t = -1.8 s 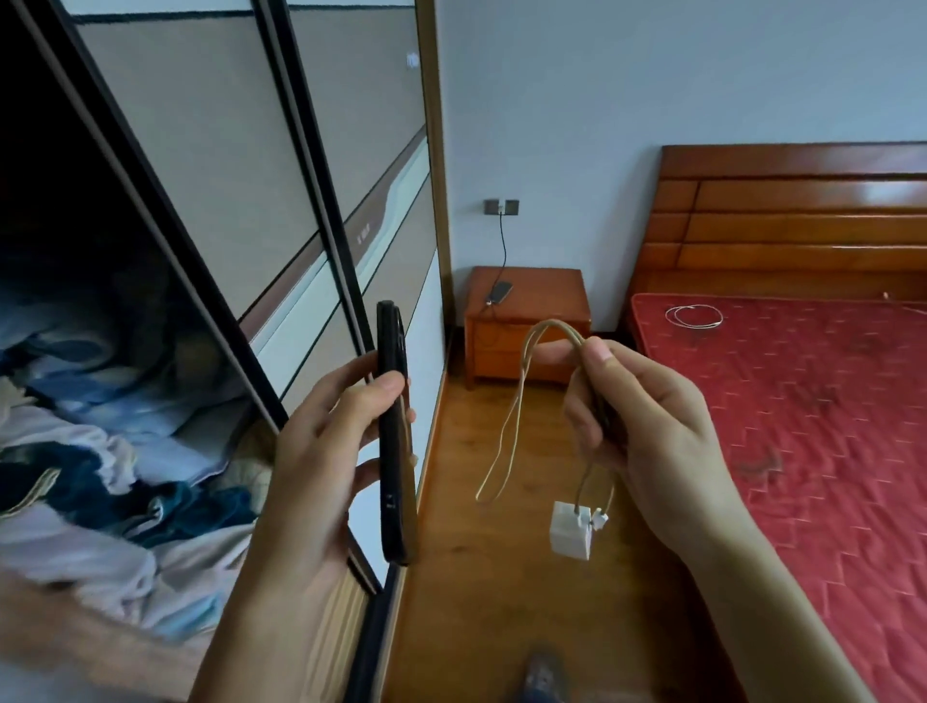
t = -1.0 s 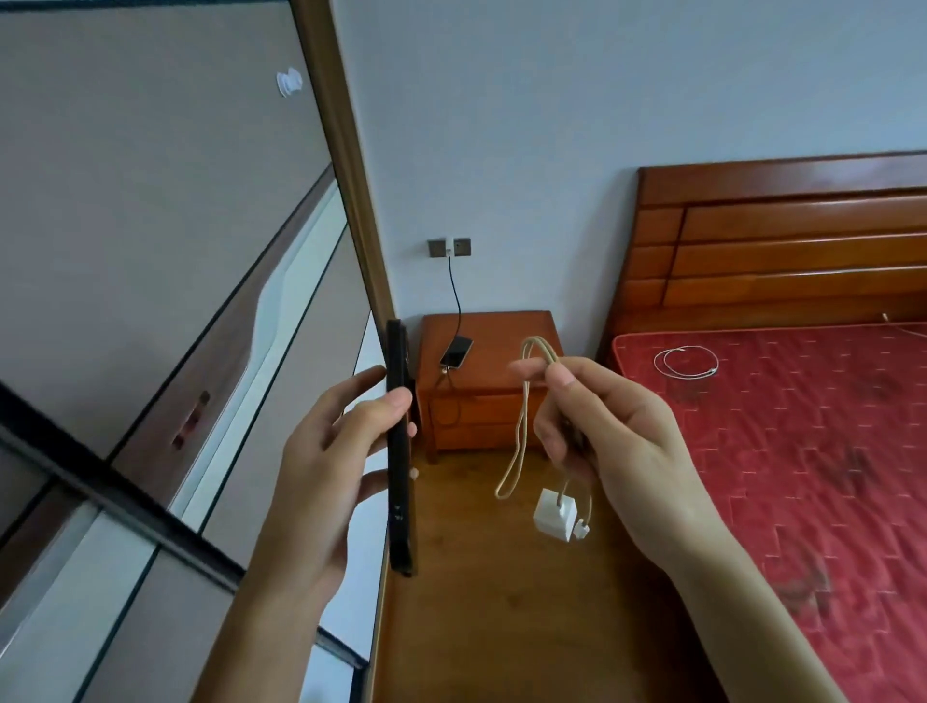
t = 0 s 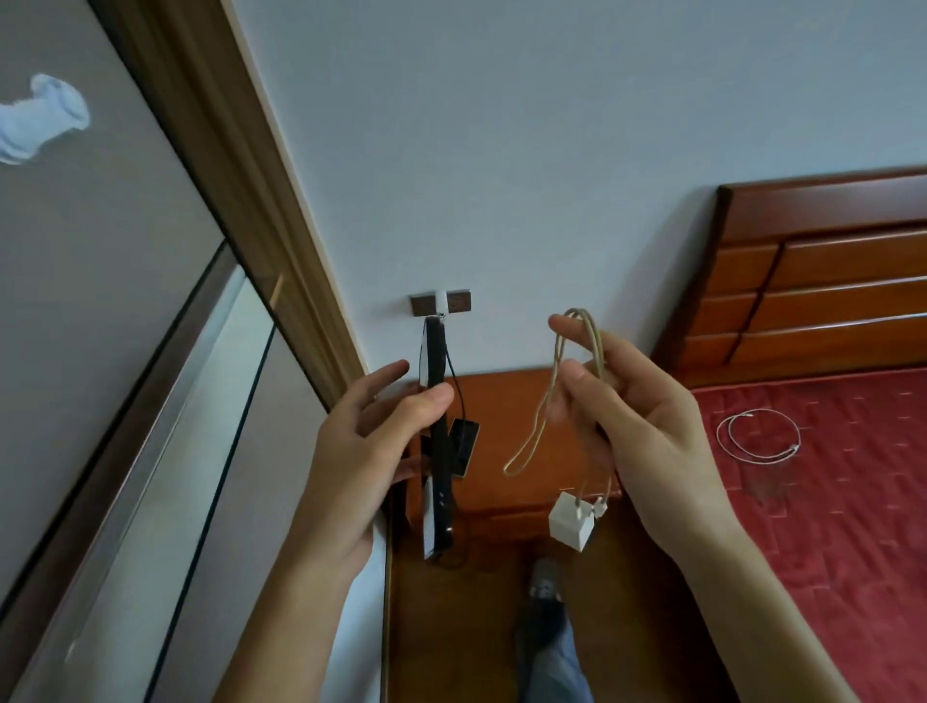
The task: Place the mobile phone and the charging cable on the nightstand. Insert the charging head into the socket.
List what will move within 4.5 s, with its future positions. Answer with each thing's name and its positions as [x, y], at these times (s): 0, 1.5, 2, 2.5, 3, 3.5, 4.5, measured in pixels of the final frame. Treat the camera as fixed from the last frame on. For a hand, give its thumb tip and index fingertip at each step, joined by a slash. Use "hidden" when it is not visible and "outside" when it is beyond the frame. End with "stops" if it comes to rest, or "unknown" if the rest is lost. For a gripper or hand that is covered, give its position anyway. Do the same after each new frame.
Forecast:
black smartphone: [436, 438] [512, 416] [506, 446] stops
white charger with cable: [568, 428] [542, 395] [549, 424] [544, 423] [542, 423] [545, 423] [491, 356]
left hand: [442, 403]/[423, 363] [511, 403]/[502, 401] [489, 435]/[487, 432] [487, 435]/[482, 432] [499, 440]/[487, 432] [508, 444]/[510, 433] [483, 337]/[482, 330]
right hand: [575, 367]/[553, 319] [528, 416]/[524, 403] [518, 443]/[517, 435] [523, 444]/[514, 442] [523, 439]/[527, 438] [533, 478]/[545, 462] [489, 333]/[486, 319]

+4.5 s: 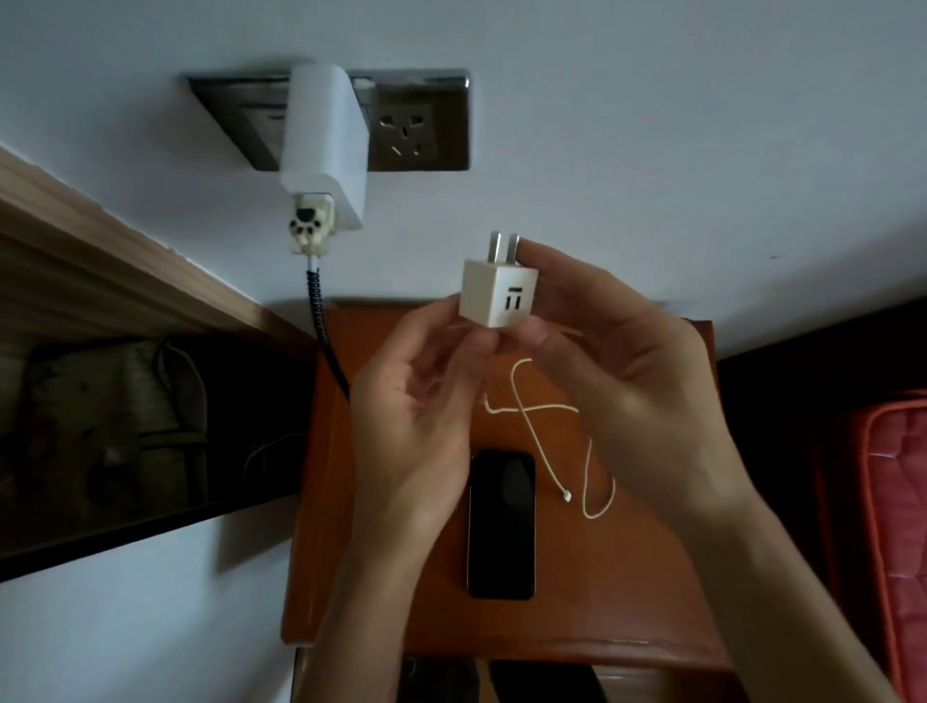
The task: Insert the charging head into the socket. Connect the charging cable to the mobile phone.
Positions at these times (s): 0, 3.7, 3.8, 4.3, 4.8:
white charger with cable: [514, 377] [469, 353] [469, 353] [487, 356] [510, 393]
left hand: [491, 330]/[492, 290] [453, 330]/[462, 340] [464, 372]/[460, 376] [541, 466]/[539, 450] [563, 514]/[566, 495]
right hand: [520, 324]/[519, 245] [548, 339]/[522, 345] [556, 394]/[541, 390] [558, 493]/[544, 476] [578, 493]/[574, 474]

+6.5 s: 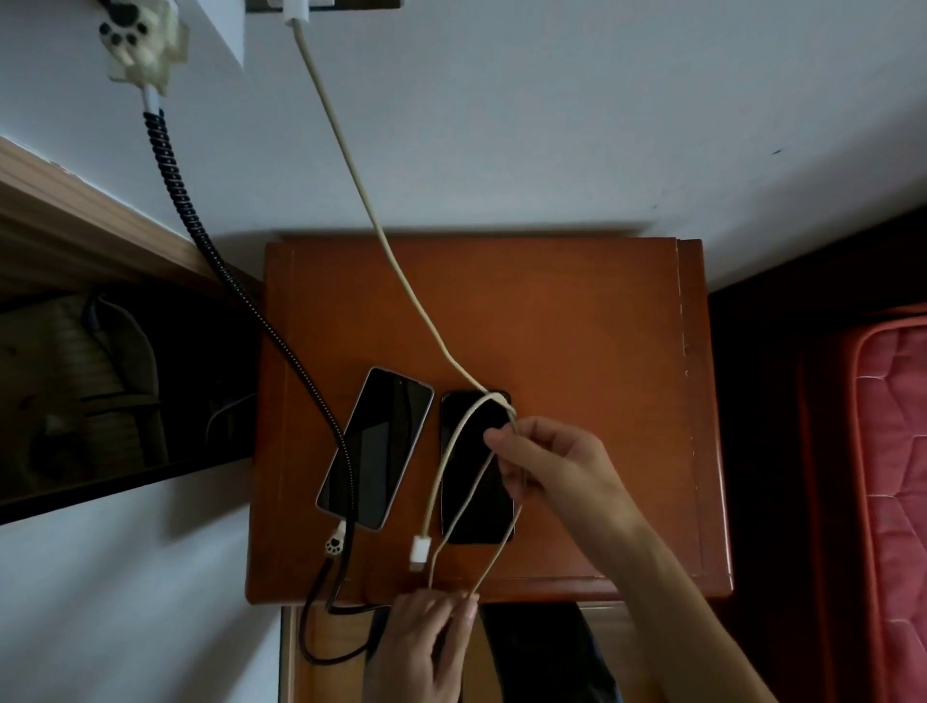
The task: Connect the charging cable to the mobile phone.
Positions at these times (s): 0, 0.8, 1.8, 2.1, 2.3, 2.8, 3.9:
black smartphone: [477, 467] [477, 467] [497, 444] [501, 444] [504, 443] [503, 443] [491, 441]
white charger with cable: [461, 384] [387, 461] [374, 435] [375, 436] [372, 432] [374, 430] [369, 421]
left hand: [479, 608]/[489, 608] [413, 591]/[421, 598] [545, 447]/[446, 397] [546, 437]/[463, 400] [547, 436]/[471, 408] [548, 437]/[474, 410] [534, 465]/[437, 405]
right hand: [488, 432]/[490, 452] [582, 381]/[523, 420] [545, 555]/[539, 536] [540, 548]/[537, 530] [533, 542]/[531, 529] [539, 539]/[538, 516] [509, 532]/[501, 540]

